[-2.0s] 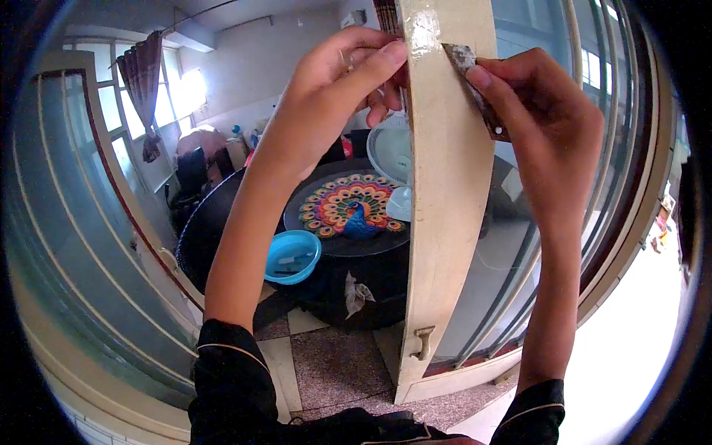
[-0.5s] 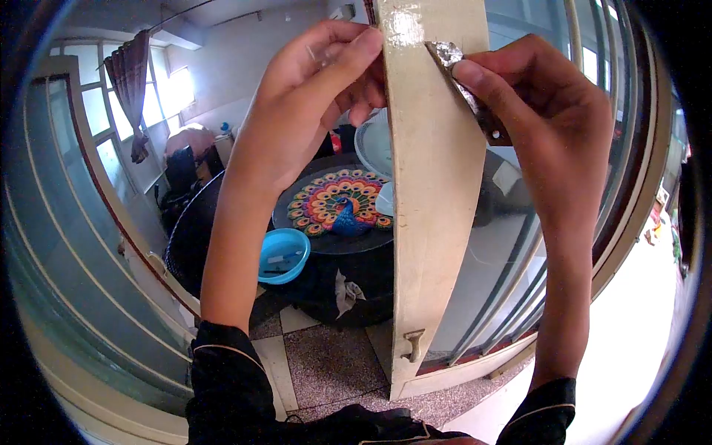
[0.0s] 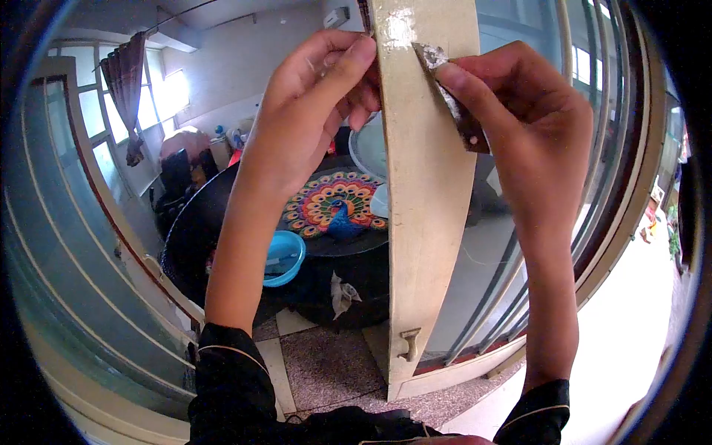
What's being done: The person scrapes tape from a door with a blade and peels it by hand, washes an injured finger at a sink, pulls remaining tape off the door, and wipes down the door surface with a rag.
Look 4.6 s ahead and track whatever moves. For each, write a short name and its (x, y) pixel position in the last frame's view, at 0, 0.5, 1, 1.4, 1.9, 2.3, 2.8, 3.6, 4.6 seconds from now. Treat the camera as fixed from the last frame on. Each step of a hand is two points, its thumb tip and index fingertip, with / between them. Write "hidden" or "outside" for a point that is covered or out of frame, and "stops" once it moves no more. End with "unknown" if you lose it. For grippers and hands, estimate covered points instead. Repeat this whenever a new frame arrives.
metal scraper blade: (452, 97) (443, 104) (450, 101) (452, 94) (540, 108) (557, 149) (541, 163) (547, 178) (455, 36)
crumpled clear tape: (324, 67) (313, 49) (299, 27) (307, 26) (319, 50) (329, 74) (345, 110) hidden hidden
left hand: (360, 48)/(378, 51) (359, 46)/(372, 45) outside (380, 11)/outside (411, 37)/(440, 26) (407, 44)/(422, 30) (361, 112)/(380, 94) (369, 83)/(379, 67) (403, 73)/(385, 78)
right hand: (454, 72)/(458, 75) (448, 80)/(453, 83) (460, 73)/(459, 69) (462, 65)/(455, 67) (555, 93)/(539, 82) (571, 140)/(559, 131) (551, 152)/(549, 146) (557, 166)/(552, 159) (471, 27)/(468, 22)

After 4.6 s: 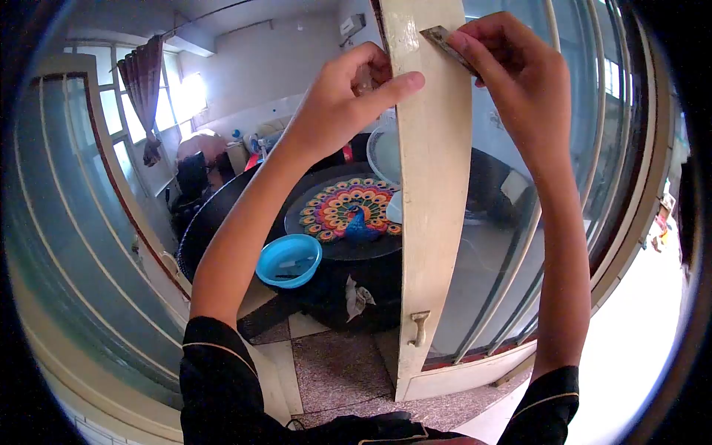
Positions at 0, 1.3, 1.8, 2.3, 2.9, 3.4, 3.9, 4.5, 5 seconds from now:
metal scraper blade: (449, 48) (496, 12) (560, 95) (588, 135) (577, 144) (580, 155) (588, 170) (601, 186) (601, 184)
crumpled clear tape: hidden hidden hidden hidden hidden (319, 48) (400, 31) (354, 17) (321, 10)
left hand: (412, 76)/(400, 82) (363, 39)/(346, 30) (422, 36)/(425, 21) (413, 68)/(414, 57) (426, 51)/(423, 34) (348, 54)/(351, 41) (408, 33)/(404, 24) outside (369, 18)/outside
right hand: (460, 41)/(460, 36) outside (569, 85)/(565, 81) (598, 126)/(593, 121) (584, 134)/(580, 131) (588, 148)/(584, 143) (597, 161)/(594, 157) (612, 178)/(607, 173) (611, 176)/(607, 170)

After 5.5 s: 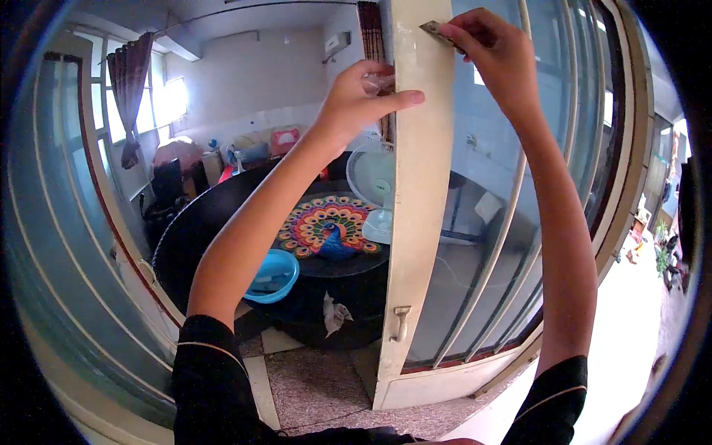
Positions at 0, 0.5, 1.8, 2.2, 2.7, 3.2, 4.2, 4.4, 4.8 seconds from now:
metal scraper blade: (441, 34) (444, 46) outside outside outside hidden hidden hidden hidden
left hand: (420, 101)/(400, 76) (415, 101)/(396, 74) (375, 399)/(382, 399) outside outside outside unknown
right hand: (448, 29)/(450, 26) (454, 40)/(458, 41) outside outside outside unknown

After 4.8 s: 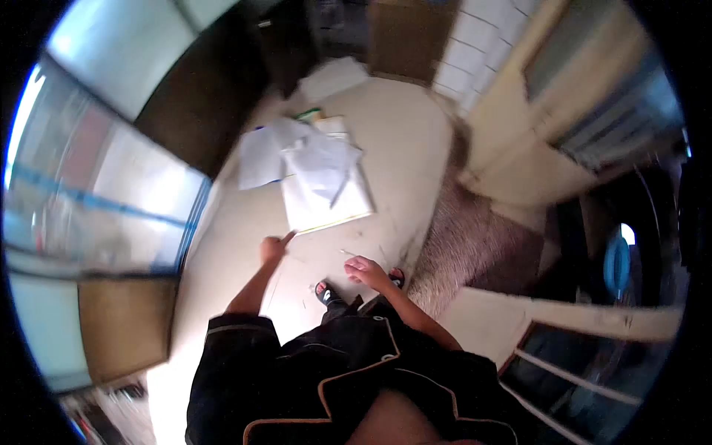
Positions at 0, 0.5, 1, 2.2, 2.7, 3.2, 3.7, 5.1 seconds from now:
clear plastic door curtain with blue trim: (100, 200) (100, 200) (100, 200) (62, 167) (67, 184) hidden hidden hidden
left hand: (292, 234)/(282, 252) (317, 238)/(314, 233) (155, 234)/(157, 239) (43, 171)/(43, 172) (55, 194)/(56, 193) (68, 155)/(68, 157) (67, 165)/(68, 165) (51, 178)/(51, 178)
right hand: (346, 266)/(346, 265) (364, 288)/(365, 293) (218, 230)/(219, 233) (86, 134)/(84, 133) (73, 142)/(67, 146) (68, 142)/(66, 142) (61, 146)/(59, 147) (50, 167)/(48, 169)

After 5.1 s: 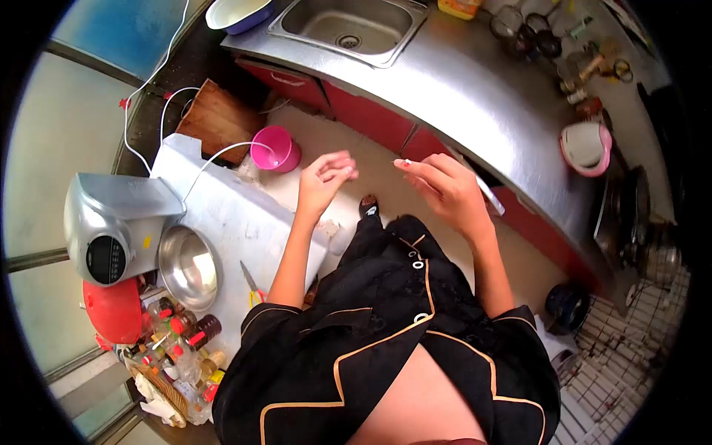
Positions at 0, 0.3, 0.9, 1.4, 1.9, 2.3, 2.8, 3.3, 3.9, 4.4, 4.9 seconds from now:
left hand: (344, 162)/(345, 159) (317, 88)/(319, 98) outside outside outside outside outside outside outside outside outside
right hand: (418, 182)/(403, 164) (389, 76)/(374, 58) outside outside outside outside outside outside outside outside outside

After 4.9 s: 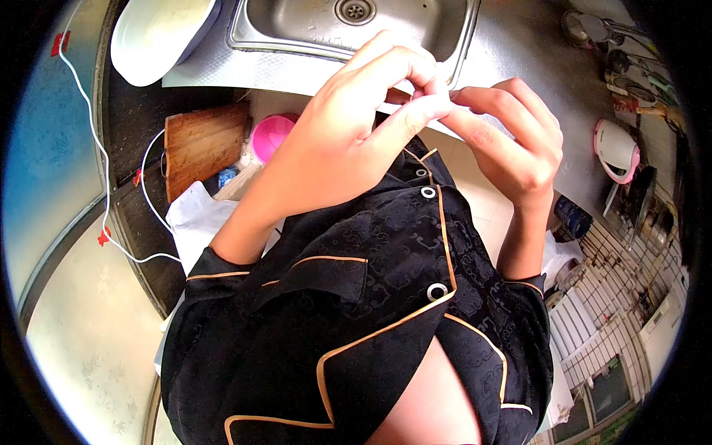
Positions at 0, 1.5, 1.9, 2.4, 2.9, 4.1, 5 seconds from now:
left hand: (429, 107)/(435, 101) (436, 108)/(446, 95) (435, 108)/(444, 95) (419, 94)/(433, 74) (409, 65)/(425, 60) (587, 268)/(579, 270) (529, 336)/(526, 334)
right hand: (459, 124)/(448, 108) (472, 132)/(461, 105) (465, 130)/(453, 101) (462, 125)/(453, 102) (465, 113)/(468, 96) (579, 289)/(578, 291) (526, 350)/(523, 353)

